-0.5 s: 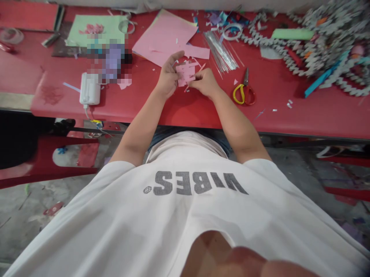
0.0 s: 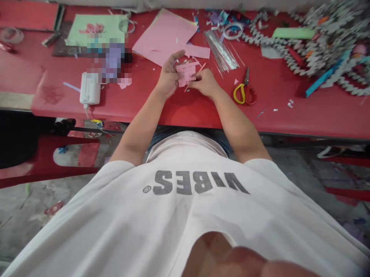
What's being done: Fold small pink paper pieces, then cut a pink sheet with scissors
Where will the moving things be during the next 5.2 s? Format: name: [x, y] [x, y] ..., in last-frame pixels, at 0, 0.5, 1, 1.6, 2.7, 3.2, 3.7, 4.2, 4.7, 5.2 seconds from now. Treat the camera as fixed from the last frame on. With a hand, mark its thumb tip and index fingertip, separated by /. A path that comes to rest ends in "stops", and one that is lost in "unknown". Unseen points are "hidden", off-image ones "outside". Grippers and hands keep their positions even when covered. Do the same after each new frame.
small pink paper cutout: [186, 74] [187, 72] [190, 70] [187, 73] [188, 74] [188, 76] [188, 76] [188, 75] [187, 69] [188, 64]
left hand: [184, 74]/[184, 52] [186, 77]/[184, 52] [187, 70]/[187, 71] [184, 69]/[186, 70] [186, 71]/[188, 71] [186, 71]/[190, 72] [187, 73]/[187, 75] [186, 72]/[189, 74] [189, 61]/[185, 67] [190, 64]/[186, 61]
right hand: [183, 85]/[191, 87] [185, 66]/[197, 71] [189, 63]/[198, 71] [189, 82]/[188, 67] [190, 82]/[190, 66] [191, 84]/[190, 71] [189, 86]/[188, 73] [191, 85]/[189, 65] [191, 63]/[195, 65] [183, 71]/[190, 74]

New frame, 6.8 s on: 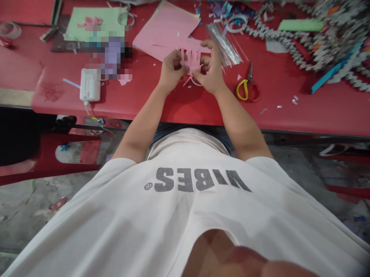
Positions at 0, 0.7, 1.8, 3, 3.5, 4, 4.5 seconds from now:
left hand: [188, 67]/[186, 61] [191, 71]/[186, 65] [192, 71]/[188, 63] [190, 69]/[187, 62] [191, 70]/[190, 63] [195, 70]/[193, 63] [191, 71]/[190, 64]
right hand: [189, 73]/[198, 49] [186, 74]/[196, 65] [186, 71]/[195, 66] [187, 70]/[195, 61] [188, 69]/[194, 60] [188, 72]/[196, 61] [188, 65]/[196, 62]

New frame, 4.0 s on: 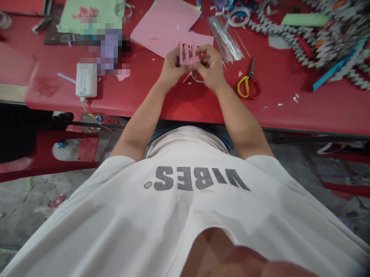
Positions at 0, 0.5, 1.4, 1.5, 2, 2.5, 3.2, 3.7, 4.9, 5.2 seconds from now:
right hand: [188, 67]/[197, 56] [188, 60]/[197, 57] [190, 57]/[195, 57] [189, 57]/[196, 58] [188, 58]/[197, 59] [188, 64]/[197, 60] [190, 59]/[198, 59] [190, 59]/[198, 59] [193, 66]/[199, 46] unknown

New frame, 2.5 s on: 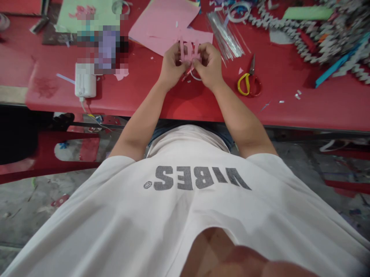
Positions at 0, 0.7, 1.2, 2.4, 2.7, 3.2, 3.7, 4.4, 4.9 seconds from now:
small pink paper cutout: [190, 52] [190, 53] [191, 52] [190, 52] [189, 50] [189, 51] [189, 50] [196, 45] [196, 44]
right hand: [186, 61]/[196, 57] [189, 56]/[197, 56] [189, 57]/[197, 56] [192, 63]/[198, 43] unknown

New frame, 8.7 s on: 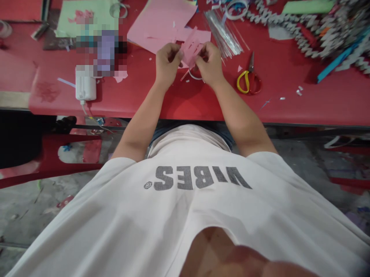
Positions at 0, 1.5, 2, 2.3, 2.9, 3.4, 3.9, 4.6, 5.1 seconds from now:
small pink paper cutout: [191, 49] [192, 52] [191, 53] [191, 52] [184, 48] [184, 49] [185, 49] [184, 49] [182, 51]
left hand: [182, 53]/[183, 52] [184, 57]/[185, 56] [185, 55]/[184, 56] [182, 52]/[182, 53] [179, 46]/[181, 58] [179, 44]/[180, 50] [177, 49]/[175, 50] [179, 52]/[177, 52] [170, 48]/[168, 53]

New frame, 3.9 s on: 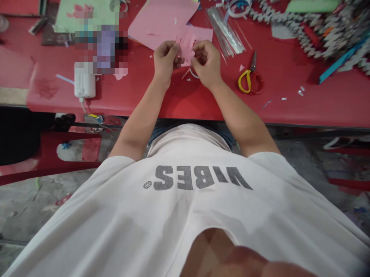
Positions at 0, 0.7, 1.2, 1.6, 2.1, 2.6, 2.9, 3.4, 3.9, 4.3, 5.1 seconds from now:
small pink paper cutout: [186, 47] [186, 46] [183, 48] [189, 57] [195, 68] [196, 68] [197, 68] [196, 67] [195, 67] [198, 66] [196, 56]
thin white tape roll: [197, 71] [197, 71] [198, 70] [200, 43] [204, 40] [209, 39] [207, 41] [207, 43] [206, 46] [209, 44] hidden
left hand: [179, 46]/[177, 48] [181, 50]/[178, 50] [171, 45]/[169, 50] [177, 52]/[174, 56] [191, 66]/[182, 68] [190, 67]/[182, 67] [195, 71]/[184, 69] [194, 73]/[185, 71] [195, 73]/[185, 70] [198, 78]/[188, 73] [190, 50]/[185, 58]
right hand: [187, 58]/[193, 53] [189, 54]/[195, 53] [194, 66]/[200, 65] [194, 57]/[200, 59] [194, 62]/[200, 58] [197, 60]/[199, 61] [194, 62]/[197, 61] [195, 58]/[198, 63] [194, 60]/[200, 62] [194, 52]/[200, 60] [184, 58]/[192, 60]

